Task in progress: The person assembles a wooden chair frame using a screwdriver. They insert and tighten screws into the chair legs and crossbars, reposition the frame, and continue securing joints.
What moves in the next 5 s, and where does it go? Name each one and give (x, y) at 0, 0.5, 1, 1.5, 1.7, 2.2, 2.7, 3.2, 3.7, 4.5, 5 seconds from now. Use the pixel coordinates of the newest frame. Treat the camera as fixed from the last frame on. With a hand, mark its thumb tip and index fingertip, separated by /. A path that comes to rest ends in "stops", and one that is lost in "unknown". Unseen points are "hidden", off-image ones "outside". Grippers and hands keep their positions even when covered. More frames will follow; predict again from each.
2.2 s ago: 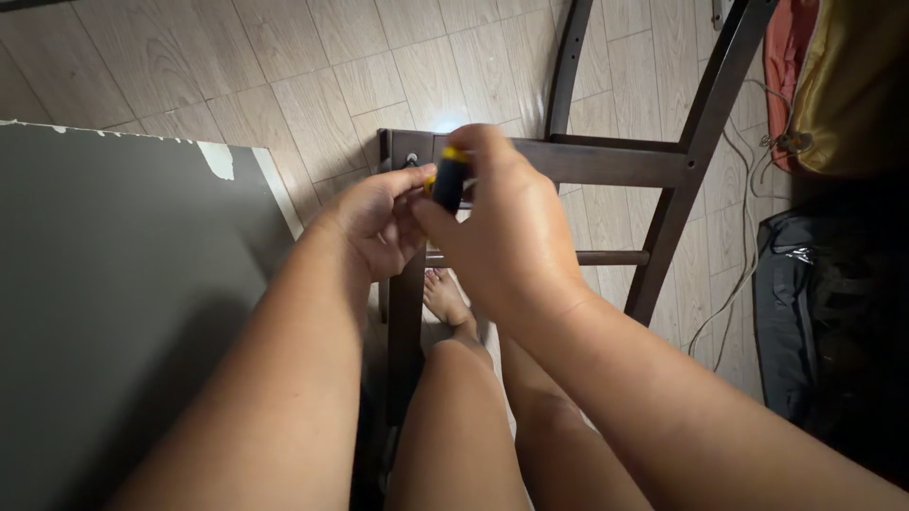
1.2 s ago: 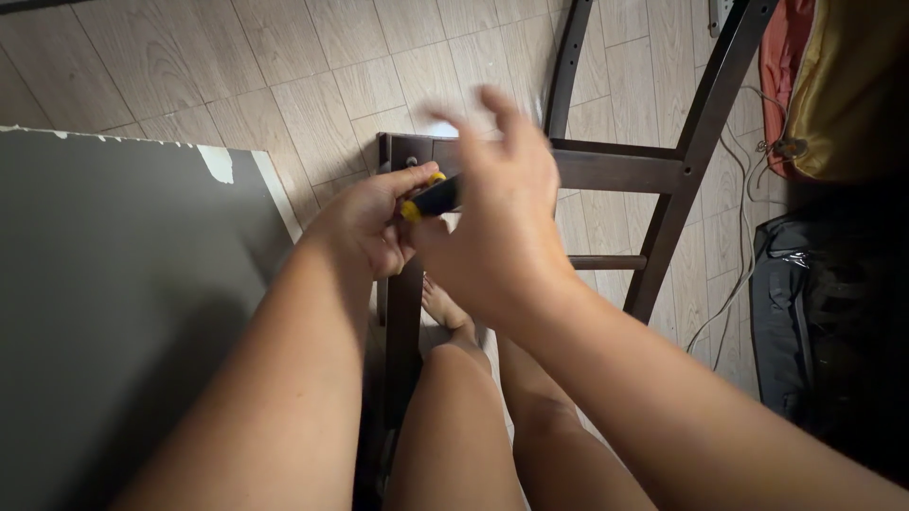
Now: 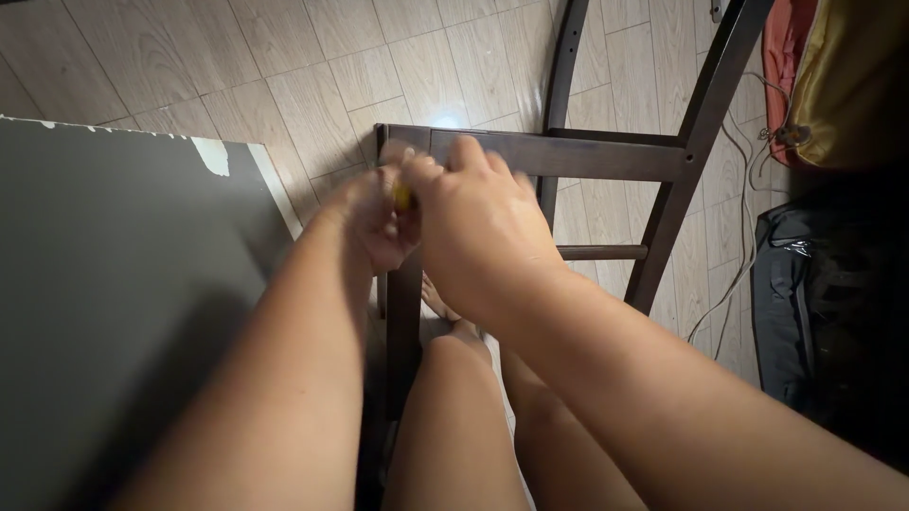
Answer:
black and yellow T-handle screwdriver: (405, 196) (443, 181) (433, 193) (451, 180) (414, 183) (455, 179) (432, 190) (455, 164) (439, 183) (444, 187) (439, 155)
left hand: (418, 143)/(426, 174) (416, 159)/(428, 174) (426, 156)/(430, 170) (424, 161)/(432, 175) (413, 157)/(430, 167) (421, 150)/(419, 175) (423, 144)/(427, 166) (420, 143)/(418, 168) (429, 154)/(420, 171) stops
right hand: (439, 225)/(405, 162) (420, 187)/(433, 181) (455, 173)/(527, 102) (423, 205)/(450, 176) (442, 214)/(421, 168) (428, 175)/(468, 188) (462, 208)/(451, 106) (425, 186)/(453, 171) (466, 155)/(516, 131) (449, 182)/(507, 87) (444, 199)/(446, 156)

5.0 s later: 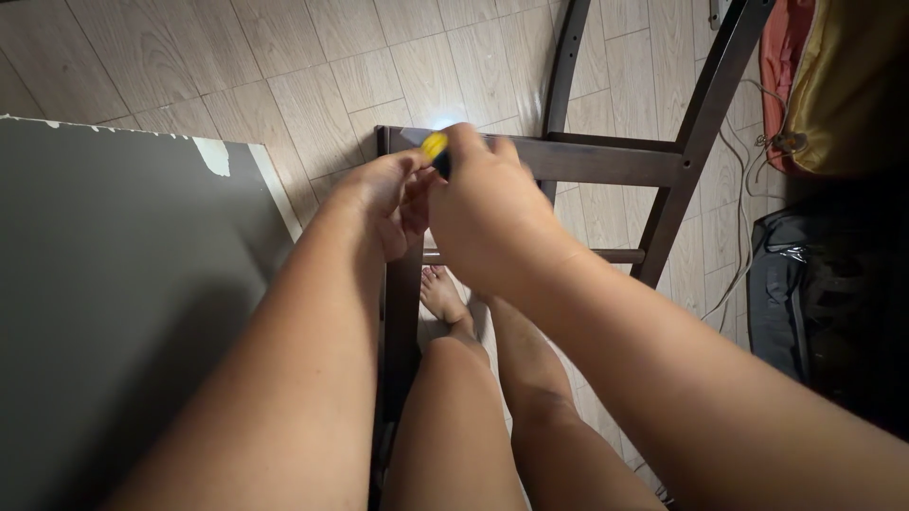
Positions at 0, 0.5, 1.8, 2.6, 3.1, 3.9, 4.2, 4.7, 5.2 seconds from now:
black and yellow T-handle screwdriver: (439, 153) (447, 178) (423, 159) (449, 149) (456, 158) (455, 150) (450, 158) (458, 152) (456, 160)
left hand: (426, 150)/(431, 171) (422, 150)/(429, 162) (418, 153)/(432, 155) (419, 147)/(425, 159) (425, 138)/(428, 156) (423, 142)/(426, 155) (424, 130)/(429, 149) (426, 133)/(428, 152) (430, 137)/(434, 153)
right hand: (442, 195)/(445, 154) (452, 167)/(472, 172) (456, 193)/(413, 116) (451, 177)/(460, 140) (444, 148)/(537, 125) (431, 157)/(510, 116) (469, 181)/(457, 143) (429, 159)/(497, 127) (468, 160)/(482, 92)

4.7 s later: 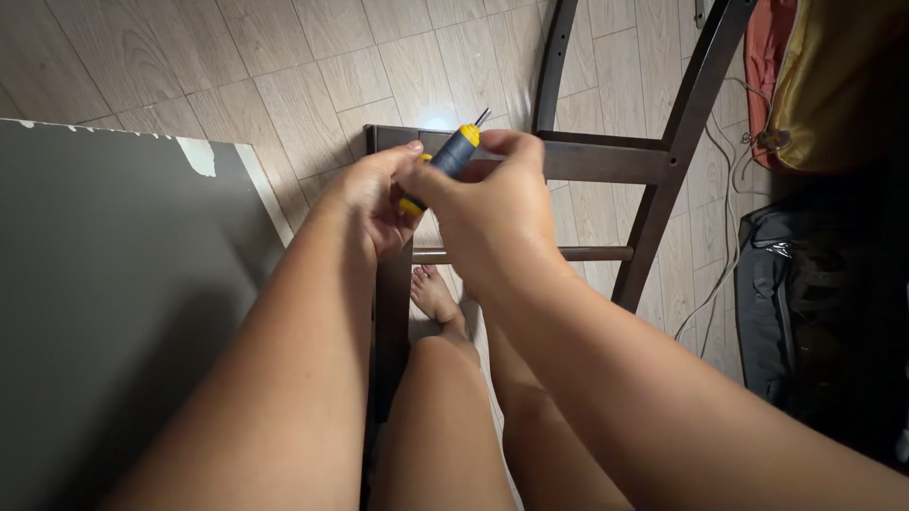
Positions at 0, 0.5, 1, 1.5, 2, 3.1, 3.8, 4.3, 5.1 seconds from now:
black and yellow T-handle screwdriver: (446, 162) (444, 171) (434, 176) (447, 171) (439, 184) (449, 171) (446, 168) (440, 173) (421, 180)
silver screw: hidden hidden hidden hidden hidden hidden hidden (415, 146) (394, 140)
left hand: (416, 143)/(418, 162) (421, 147)/(425, 163) (421, 148)/(422, 166) (419, 152)/(421, 168) (419, 158)/(417, 163) (419, 148)/(423, 162) (422, 147)/(417, 161) (400, 155)/(414, 148) (411, 159)/(404, 143)
right hand: (413, 170)/(483, 137) (451, 172)/(463, 104) (454, 193)/(430, 160) (418, 181)/(453, 152) (453, 175)/(486, 95) (427, 191)/(468, 160) (417, 187)/(467, 155) (454, 189)/(426, 164) (447, 193)/(401, 163)

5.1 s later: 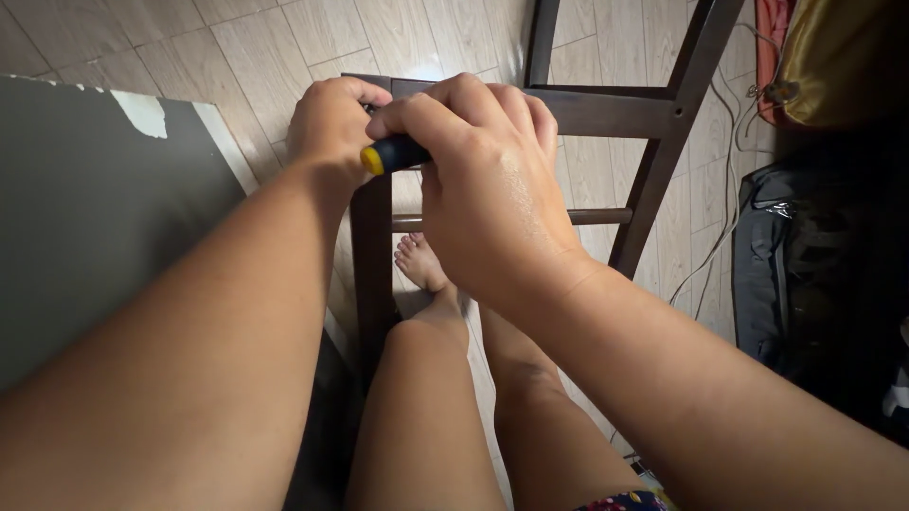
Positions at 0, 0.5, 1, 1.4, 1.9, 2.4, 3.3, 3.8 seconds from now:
black and yellow T-handle screwdriver: (402, 152) (499, 84) (500, 87) (496, 88) (506, 93) (516, 96) (515, 99) (522, 105)
silver screw: (369, 108) (382, 109) (381, 104) (380, 99) (380, 112) (380, 125) (384, 116) (386, 111)
left hand: (388, 129)/(380, 111) (374, 125)/(380, 102) (389, 109)/(362, 117) (369, 100)/(381, 91) (367, 128)/(390, 122) (395, 147)/(363, 118) (388, 142)/(404, 112) (412, 114)/(361, 118)
right hand: (432, 167)/(378, 132) (485, 110)/(506, 42) (486, 93)/(511, 60) (488, 97)/(504, 70) (496, 100)/(518, 72) (506, 101)/(525, 78) (507, 107)/(525, 79) (514, 111)/(531, 81)

